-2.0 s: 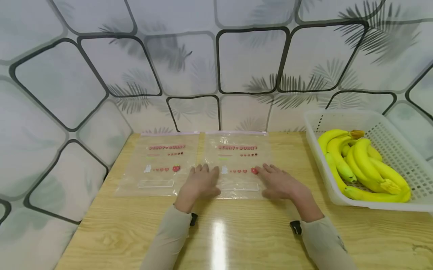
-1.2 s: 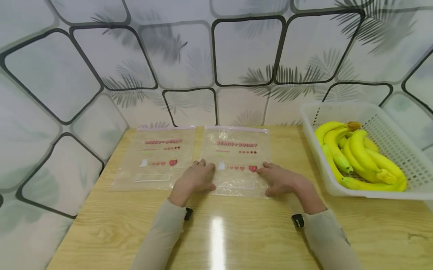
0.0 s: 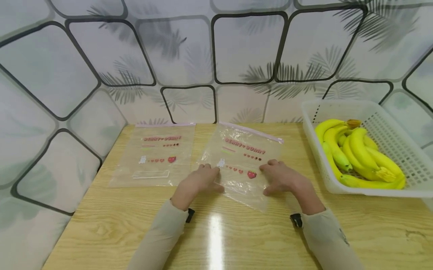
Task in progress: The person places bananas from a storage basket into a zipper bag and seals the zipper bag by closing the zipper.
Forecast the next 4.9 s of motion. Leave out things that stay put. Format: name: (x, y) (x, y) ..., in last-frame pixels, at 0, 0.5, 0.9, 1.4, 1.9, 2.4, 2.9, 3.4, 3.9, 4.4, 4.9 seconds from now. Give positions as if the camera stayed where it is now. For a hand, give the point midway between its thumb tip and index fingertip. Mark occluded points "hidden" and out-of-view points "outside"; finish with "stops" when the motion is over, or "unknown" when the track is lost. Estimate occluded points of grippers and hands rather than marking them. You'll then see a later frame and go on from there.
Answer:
clear zipper bag with red print: (240, 163) (238, 162) (238, 164) (237, 163) (233, 160) (231, 157) (232, 155) stops
left hand: (218, 181) (216, 178) (219, 182) (216, 178) (215, 181) (209, 180) (204, 179) (201, 177) (210, 165) (259, 155) (271, 162)
right hand: (261, 180) (261, 177) (262, 177) (266, 180) (265, 178) (265, 177) (262, 179) (259, 178) (262, 170) (284, 166) (288, 168)

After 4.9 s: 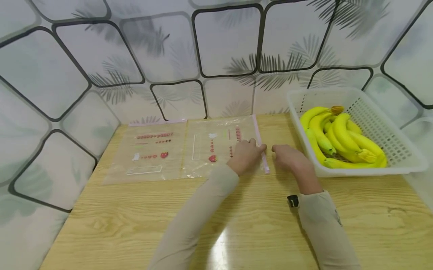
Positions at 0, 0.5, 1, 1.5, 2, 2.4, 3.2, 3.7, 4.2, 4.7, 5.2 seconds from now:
clear zipper bag with red print: (224, 146) (224, 145) (224, 145) (223, 145) (223, 144) (222, 144) (225, 144) (215, 146) (214, 145) (212, 144) (209, 143)
left hand: (260, 152) (259, 145) (256, 145) (253, 145) (248, 138) (247, 138) (259, 134) (247, 132) stops
right hand: (275, 156) (274, 152) (271, 149) (262, 139) (260, 138) (259, 139) (261, 136) (248, 142) (244, 144) (243, 146) (239, 148)

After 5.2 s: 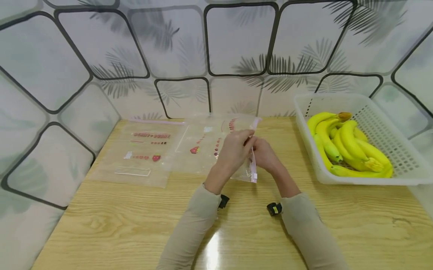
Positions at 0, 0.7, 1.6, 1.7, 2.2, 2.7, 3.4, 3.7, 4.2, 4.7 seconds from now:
clear zipper bag with red print: (214, 144) (205, 148) (215, 144) (216, 144) (216, 146) (215, 147) (213, 145) (218, 144) (223, 145) (222, 144)
left hand: (256, 135) (236, 133) (201, 127) (201, 130) (213, 136) (216, 138) (190, 130) (199, 129) (213, 129) (212, 127)
right hand: (244, 150) (240, 151) (248, 150) (248, 148) (243, 142) (239, 144) (251, 139) (256, 138) (258, 137) (303, 129)

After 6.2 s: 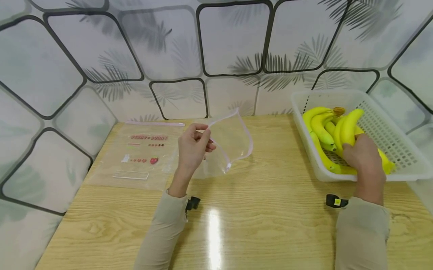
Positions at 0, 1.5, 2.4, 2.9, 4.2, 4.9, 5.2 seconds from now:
small bunch of yellow bananas: hidden (332, 109) (298, 106) (271, 119) (252, 129) (248, 140) (241, 152)
left hand: (209, 129) (208, 128) (208, 128) (208, 128) (214, 130) (219, 133) (220, 133)

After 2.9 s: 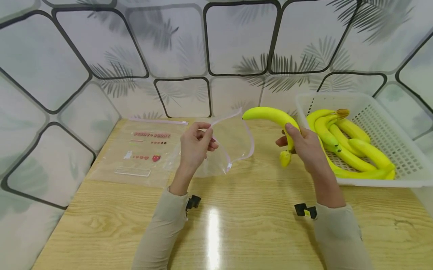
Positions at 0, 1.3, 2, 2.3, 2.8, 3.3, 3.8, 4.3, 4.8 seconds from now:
small bunch of yellow bananas: (275, 120) (256, 130) (251, 140) (244, 152) (242, 145) (239, 142) (239, 140) (237, 138) (238, 137)
left hand: (212, 128) (217, 130) (222, 133) stops
right hand: (283, 131) (257, 135) (259, 136) (254, 143) (255, 141) (253, 143) (255, 141) (255, 142) (259, 136)

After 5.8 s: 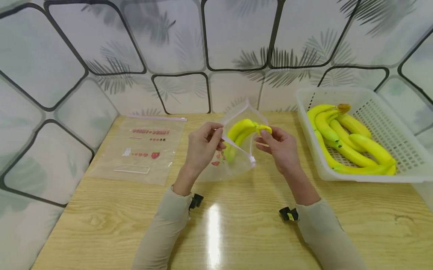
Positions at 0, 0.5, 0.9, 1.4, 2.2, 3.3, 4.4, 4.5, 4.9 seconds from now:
clear zipper bag with red print: (229, 146) (230, 147) (232, 149) (232, 150) (232, 149) (218, 121) (211, 124) (211, 125) (219, 142)
small bunch of yellow bananas: (240, 133) (243, 135) (244, 139) (241, 142) (239, 142) (217, 132) (202, 147) (202, 147) hidden
left hand: (224, 129) (227, 132) (230, 133) (231, 134) (230, 134) (196, 88) (191, 87) (197, 90) (232, 108)
right hand: (261, 130) (266, 127) (267, 129) (267, 129) (269, 129) (248, 87) (245, 96) (248, 99) (258, 115)

